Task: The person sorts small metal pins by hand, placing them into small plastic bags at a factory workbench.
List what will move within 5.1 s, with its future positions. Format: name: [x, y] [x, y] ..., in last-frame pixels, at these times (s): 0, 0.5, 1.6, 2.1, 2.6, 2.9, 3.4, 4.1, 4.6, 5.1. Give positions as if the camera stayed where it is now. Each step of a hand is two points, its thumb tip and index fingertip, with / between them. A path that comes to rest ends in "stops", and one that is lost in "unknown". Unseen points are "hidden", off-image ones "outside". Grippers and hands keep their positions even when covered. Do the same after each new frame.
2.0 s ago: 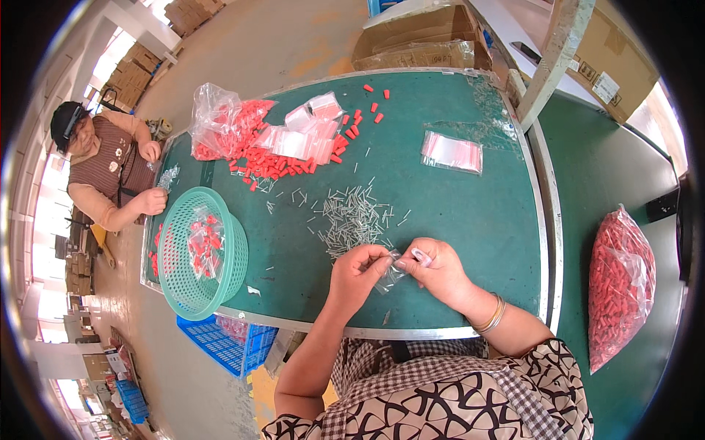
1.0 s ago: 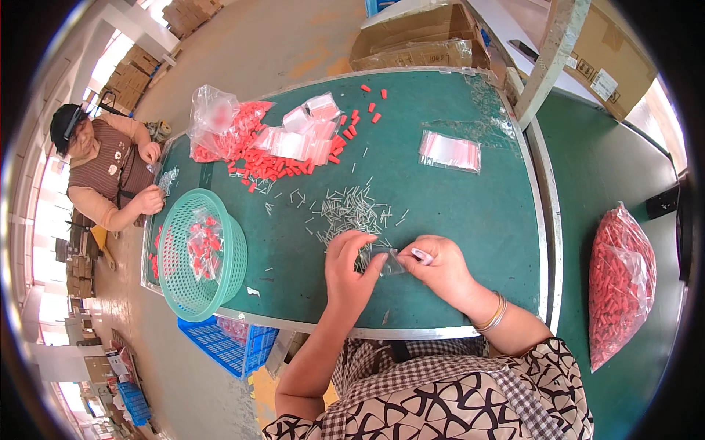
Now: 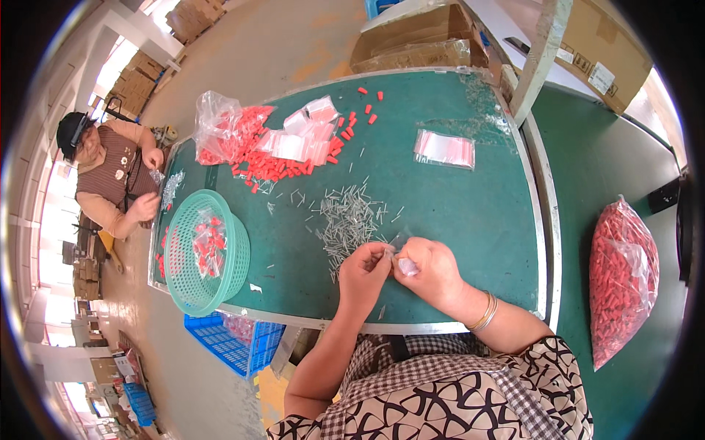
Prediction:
small clear zip bag: [398, 243] [382, 264] [386, 262] [389, 260] stops
left hand: [385, 256]/[385, 248] [374, 263]/[362, 226] [317, 211]/[314, 208] [315, 211]/[312, 210] [317, 209]/[317, 209] [321, 208]/[318, 208] [323, 217]/[319, 215] [316, 202]/[314, 198] [301, 179]/[300, 170] [293, 182]/[297, 175]
right hand: [396, 264]/[407, 262] [394, 283]/[380, 242] [389, 283]/[386, 251] [390, 281]/[387, 248] [391, 280]/[388, 249] stops

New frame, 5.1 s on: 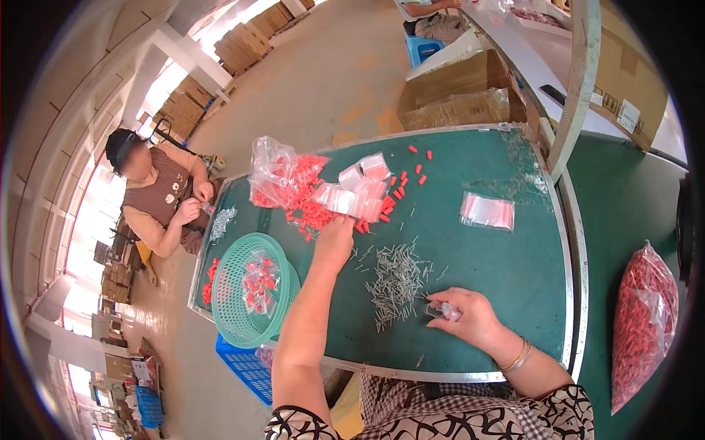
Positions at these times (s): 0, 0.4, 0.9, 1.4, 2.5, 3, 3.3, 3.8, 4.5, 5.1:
small clear zip bag: [434, 309] [438, 300] [443, 301] [442, 305] [435, 313] [422, 313] [264, 300] hidden hidden hidden
small clear zip bag: hidden hidden hidden hidden hidden hidden hidden [458, 317] [434, 302] [458, 314]
folded bundle of small plastic bags: [451, 312] [454, 303] [456, 305] [457, 308] [460, 308] [460, 303] [469, 294] [465, 296] [464, 290] [473, 284]
pinch of red plastic caps: hidden [407, 284] [438, 303] hidden [434, 315] [422, 316] [264, 300] hidden hidden hidden
left hand: [346, 233]/[349, 226] [403, 288]/[408, 277] [431, 306]/[431, 298] [434, 309]/[433, 303] [424, 311]/[423, 309] [400, 315]/[398, 312] [279, 314]/[278, 311] [450, 309]/[450, 304] [421, 304]/[422, 302] [449, 328]/[450, 322]
right hand: [433, 326]/[434, 300] [435, 317]/[436, 291] [436, 317]/[437, 291] [441, 315]/[440, 290] [443, 312]/[443, 309] [440, 306]/[440, 303] [450, 297]/[445, 297] [450, 297]/[438, 289] [456, 287]/[444, 280] [461, 280]/[449, 269]

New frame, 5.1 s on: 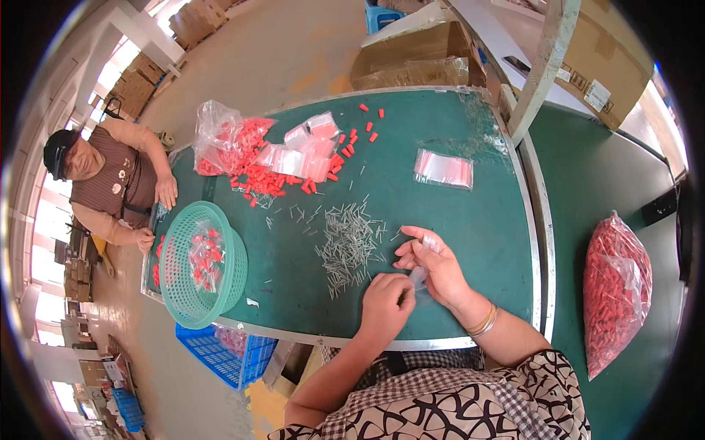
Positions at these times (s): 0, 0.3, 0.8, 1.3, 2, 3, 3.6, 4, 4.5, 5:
small clear zip bag: [416, 277] [402, 283] [385, 272] [388, 268] [393, 277] [388, 275] [383, 255] [386, 255] [393, 263] [389, 270]
folded bundle of small plastic bags: [431, 245] [406, 262] [427, 240] [424, 261] [416, 263] [418, 262] [415, 273] [406, 278] stops
left hand: [408, 293]/[408, 287] [394, 280]/[392, 276] [367, 272]/[368, 267] [375, 270]/[377, 261] [383, 267]/[383, 264] [381, 269]/[380, 265] [390, 272]/[385, 267] [387, 272]/[384, 272] [387, 263]/[384, 247] [386, 268]/[374, 236]
right hand: [417, 241]/[403, 230] [396, 264]/[376, 256] [416, 239]/[408, 243] [399, 255]/[404, 259] [395, 269]/[393, 270] [397, 268]/[394, 270] [399, 274]/[402, 270] [398, 279]/[407, 273] [398, 280]/[407, 273] [390, 289]/[385, 249]

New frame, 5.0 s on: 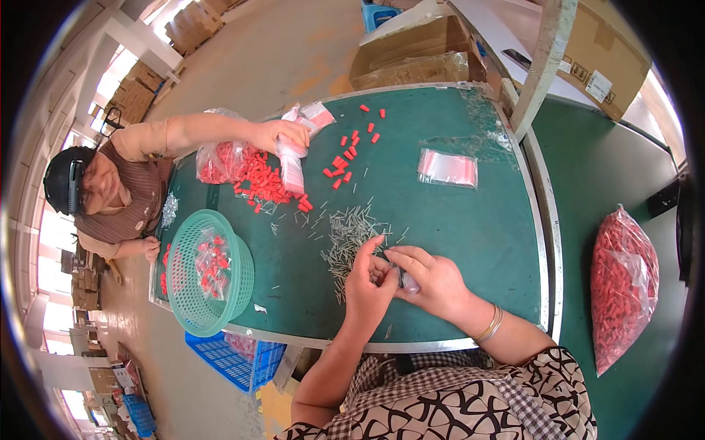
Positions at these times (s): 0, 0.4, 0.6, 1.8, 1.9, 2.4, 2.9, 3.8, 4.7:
folded bundle of small plastic bags: [410, 283] [416, 279] [418, 273] [417, 270] [415, 269] [416, 270] [418, 266] [415, 272] [418, 262]
pinch of red plastic caps: hidden hidden hidden hidden hidden hidden hidden [336, 180] [399, 252]
pinch of small metal pins: hidden hidden hidden [354, 238] [368, 249] [349, 223] hidden hidden hidden
left hand: [393, 271]/[381, 239] [383, 268]/[374, 242] [337, 233]/[335, 225] [350, 236]/[353, 234] [364, 250]/[367, 247] [352, 230]/[350, 224] [346, 208]/[344, 206] [337, 185]/[331, 181] [391, 249]/[393, 240]
right hand: [398, 293]/[392, 253] [396, 290]/[396, 258] [396, 290]/[396, 257] [396, 287]/[397, 256] [396, 288]/[395, 256] [397, 287]/[395, 255] [399, 284]/[396, 252] [397, 288]/[394, 258] [398, 278]/[399, 249]

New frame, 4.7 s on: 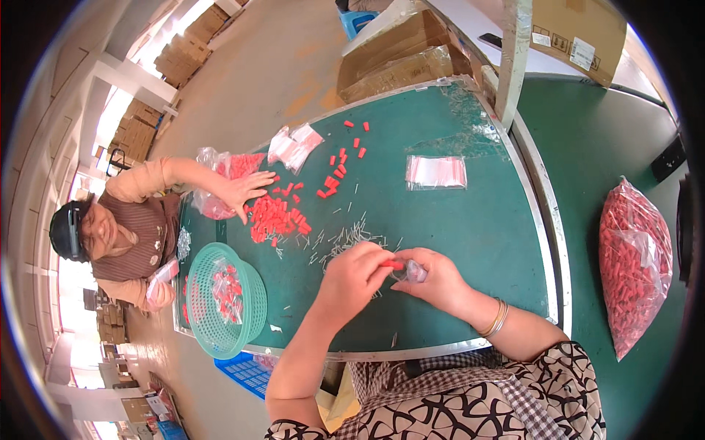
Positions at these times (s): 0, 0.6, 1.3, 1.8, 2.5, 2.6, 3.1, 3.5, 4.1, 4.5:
small clear zip bag: [401, 272] [401, 271] [390, 276] [388, 277] [281, 285] [225, 307] hidden hidden hidden hidden
small clear zip bag: hidden hidden hidden hidden hidden hidden hidden [405, 267] [417, 311] [411, 300]
folded bundle of small plastic bags: [415, 271] [416, 272] [419, 272] [421, 269] [426, 264] [422, 264] [421, 264] [433, 252] [420, 263] [439, 240]
pinch of red plastic caps: [392, 264] hidden hidden hidden [289, 285] [230, 296] hidden hidden hidden hidden
left hand: [385, 262]/[385, 254] [397, 275]/[394, 268] [388, 274]/[386, 271] [372, 279]/[371, 276] [265, 296]/[264, 295] [223, 311]/[220, 308] [412, 280]/[410, 274] [390, 271]/[390, 269] [397, 269]/[391, 260] [421, 307]/[412, 296]
right hand: [397, 289]/[395, 260] [398, 284]/[396, 255] [405, 270]/[402, 273] [405, 272]/[402, 274] [407, 270]/[398, 270] [404, 270]/[391, 267] [408, 268]/[389, 260] [416, 252]/[401, 248] [409, 259]/[392, 259] [426, 236]/[417, 234]

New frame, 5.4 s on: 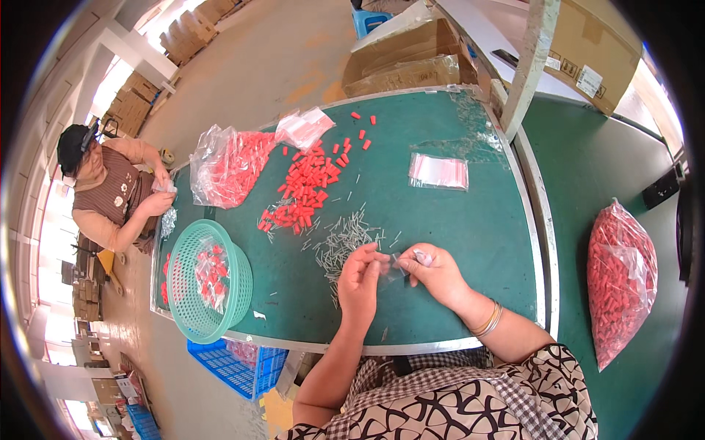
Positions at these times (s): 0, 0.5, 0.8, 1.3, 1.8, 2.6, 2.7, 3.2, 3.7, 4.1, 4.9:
small clear zip bag: [392, 268] [397, 278] [405, 273] [397, 271] [398, 269] [404, 251] [404, 251] [405, 254] [397, 270] stops
folded bundle of small plastic bags: [423, 257] [421, 263] [427, 262] [424, 259] [427, 258] [424, 266] [422, 268] [417, 274] stops
left hand: [382, 264]/[375, 245] [393, 267]/[385, 249] [398, 269]/[398, 262] [392, 263]/[393, 258] [388, 262]/[388, 258] [396, 265]/[394, 263] [395, 265]/[393, 263] [393, 261]/[391, 248] [392, 271]/[379, 235] [392, 270]/[380, 238] [337, 224]/[334, 220]
right hand: [401, 264]/[401, 265] [404, 268]/[405, 266] [403, 264]/[409, 271] [404, 263]/[405, 265] [404, 265]/[401, 267] [407, 268]/[412, 265] [406, 269]/[412, 267] [407, 274]/[415, 271] [397, 291]/[393, 258] stops

